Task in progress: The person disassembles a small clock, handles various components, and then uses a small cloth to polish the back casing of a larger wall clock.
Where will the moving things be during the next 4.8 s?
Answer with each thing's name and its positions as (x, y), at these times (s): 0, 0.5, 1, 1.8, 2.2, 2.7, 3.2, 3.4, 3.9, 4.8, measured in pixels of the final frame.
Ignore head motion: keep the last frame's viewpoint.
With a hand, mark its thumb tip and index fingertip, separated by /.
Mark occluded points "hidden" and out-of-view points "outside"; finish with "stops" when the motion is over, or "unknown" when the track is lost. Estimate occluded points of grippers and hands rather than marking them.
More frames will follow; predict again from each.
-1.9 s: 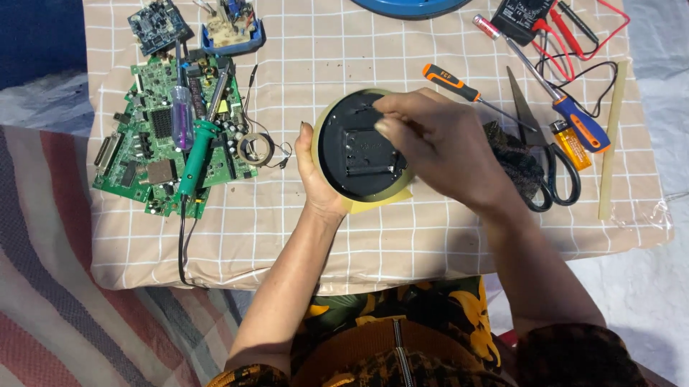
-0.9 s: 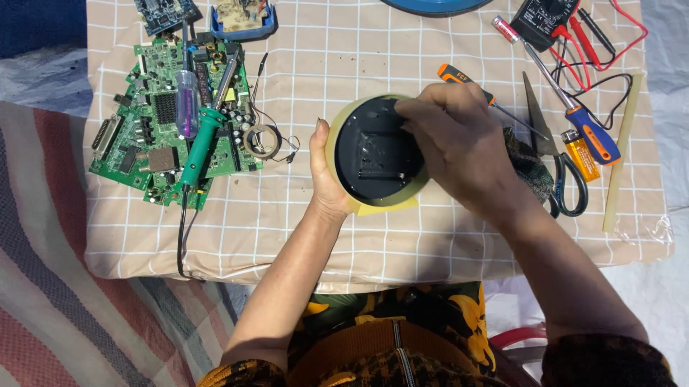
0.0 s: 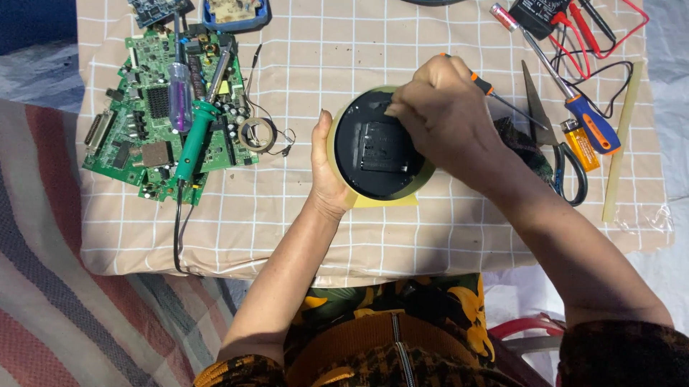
small round yellow clock with black back: (381, 145) (377, 140) (376, 141) (369, 139) (368, 143) (371, 152) (372, 152) (374, 150) (379, 147) (395, 151)
left hand: (326, 115)/(371, 113) (322, 111)/(377, 113) (320, 114)/(375, 117) (314, 112)/(360, 112) (314, 114)/(360, 114) (317, 117)/(369, 122) (319, 116)/(371, 121) (319, 117)/(372, 120) (319, 114)/(370, 111) (363, 146)/(365, 140)
right hand: (392, 105)/(403, 112) (377, 170)/(352, 134) (374, 172)/(351, 135) (375, 174)/(355, 120) (376, 169)/(349, 120) (381, 181)/(353, 132) (377, 180)/(353, 133) (378, 183)/(358, 130) (432, 123)/(434, 82) (425, 124)/(420, 98)

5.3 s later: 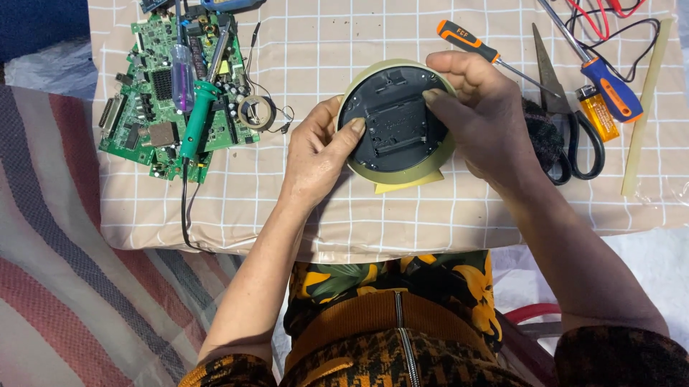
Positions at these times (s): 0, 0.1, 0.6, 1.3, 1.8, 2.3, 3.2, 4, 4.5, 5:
small round yellow clock with black back: (395, 123) (396, 123) (395, 124) (397, 125) (396, 136) (392, 131) (386, 135) (388, 135) (393, 134) (395, 132)
left hand: (360, 122)/(363, 102) (361, 127)/(359, 94) (359, 133)/(346, 96) (354, 121)/(349, 98) (365, 125)/(353, 102) (351, 121)/(351, 100) (350, 116)/(351, 97) (353, 116)/(351, 100) (353, 109)/(355, 95) (357, 109)/(356, 98)
right hand: (428, 94)/(428, 63) (429, 94)/(428, 63) (423, 93)/(423, 64) (425, 97)/(422, 71) (422, 99)/(414, 81) (416, 95)/(409, 78) (421, 97)/(417, 76) (381, 147)/(367, 118) (382, 140)/(370, 115) (385, 138)/(375, 115)

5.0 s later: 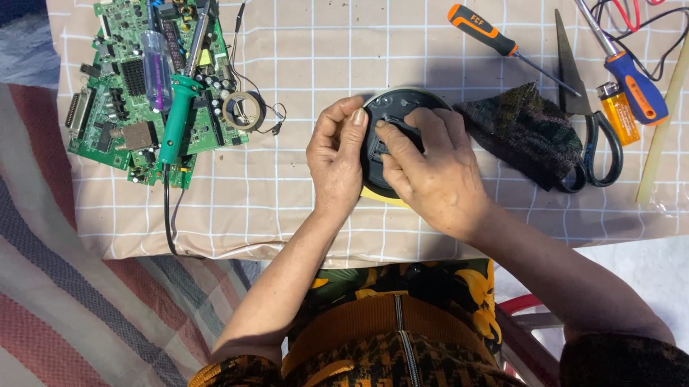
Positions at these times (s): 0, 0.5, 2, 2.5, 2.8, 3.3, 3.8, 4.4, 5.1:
small round yellow clock with black back: (403, 143) (407, 150) (401, 90) (392, 56) (389, 47) (382, 42) (390, 40) (384, 54) (388, 55)
left hand: (360, 116)/(359, 102) (361, 124)/(358, 112) (362, 58)/(349, 15) (352, 21)/outside (348, 17)/outside (349, 14)/outside (356, 14)/outside (361, 19)/outside (359, 18)/(351, 5)
right hand: (391, 149)/(381, 125) (392, 157)/(381, 137) (387, 101)/(388, 59) (380, 64)/(377, 16) (378, 57)/(374, 6) outside outside/(424, 0) (412, 8)/(418, 14) (414, 10)/(427, 19)

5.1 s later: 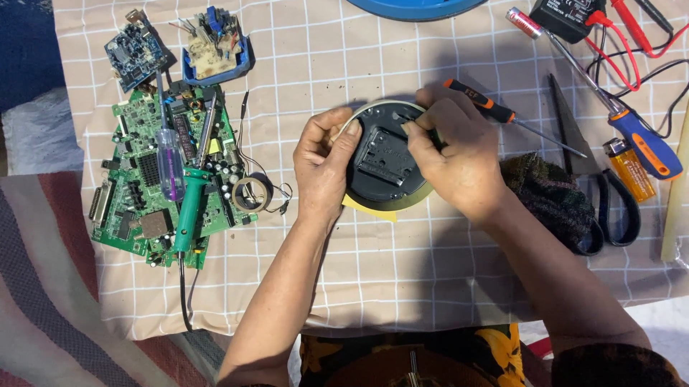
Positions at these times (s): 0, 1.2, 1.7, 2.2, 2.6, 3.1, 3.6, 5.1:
small round yellow clock with black back: (388, 155) (396, 163) (399, 164) (394, 166) (390, 159) (386, 154) (389, 154) (392, 159)
left hand: (356, 123)/(348, 110) (377, 140)/(361, 114) (372, 144)/(363, 120) (367, 140)/(365, 110) (359, 135)/(362, 109) (354, 130)/(355, 106) (353, 130)/(355, 108) (362, 143)/(359, 118)
right hand: (409, 116)/(422, 125) (397, 131)/(406, 100) (406, 137)/(413, 115) (395, 142)/(406, 118) (383, 144)/(403, 143) (374, 180)/(386, 127) (376, 180)/(385, 127) (405, 137)/(412, 109)

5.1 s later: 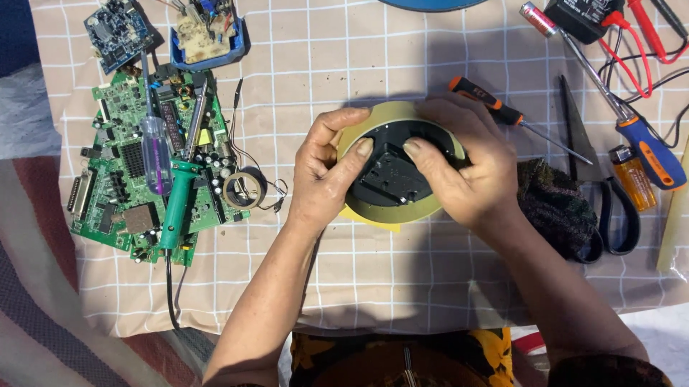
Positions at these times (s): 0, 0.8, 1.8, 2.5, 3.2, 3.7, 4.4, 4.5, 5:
small round yellow clock with black back: (397, 162) (393, 160) (390, 155) (397, 157) (403, 165) (390, 151) (388, 139) (386, 133) (383, 129)
left hand: (366, 144)/(363, 117) (362, 138)/(358, 115) (357, 130)/(356, 97) (366, 132)/(364, 108) (375, 155)/(377, 114) (362, 136)/(358, 101) (350, 136)/(341, 95) (343, 132)/(332, 92) (340, 128)/(325, 92)
right hand: (412, 140)/(421, 110) (412, 134)/(413, 128) (417, 126)/(417, 115) (424, 124)/(427, 121) (427, 125)/(424, 130) (385, 194)/(397, 128) (418, 153)/(446, 84) (421, 156)/(451, 80) (402, 162)/(429, 79)

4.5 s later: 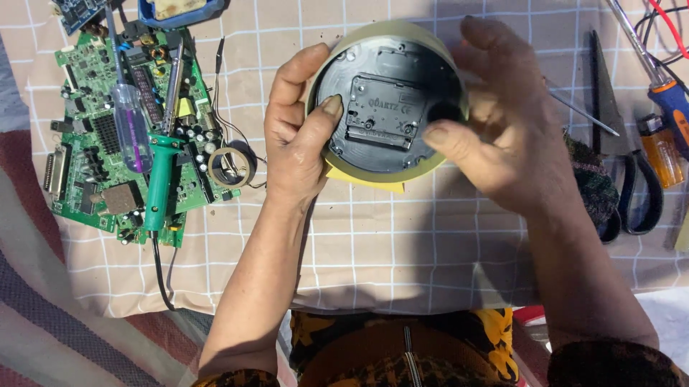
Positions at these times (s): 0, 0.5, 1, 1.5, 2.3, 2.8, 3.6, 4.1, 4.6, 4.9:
small round yellow clock with black back: (386, 104) (383, 99) (401, 66) (401, 73) (399, 104) (406, 89) (403, 111) (403, 113) (402, 108) (401, 105)
left hand: (336, 102)/(322, 54) (332, 98)/(313, 54) (360, 120)/(333, 48) (356, 118)/(324, 47) (352, 101)/(336, 60) (352, 109)/(347, 64) (348, 93)/(349, 68) (348, 90)/(343, 74) (350, 94)/(342, 78) (345, 94)/(342, 69)
right hand: (428, 132)/(467, 36) (405, 139)/(439, 35) (423, 113)/(463, 12) (414, 120)/(462, 13) (429, 86)/(432, 54) (445, 70)/(448, 44) (378, 118)/(398, 83) (378, 114)/(376, 90) (373, 119)/(375, 86) (375, 119)/(371, 69)

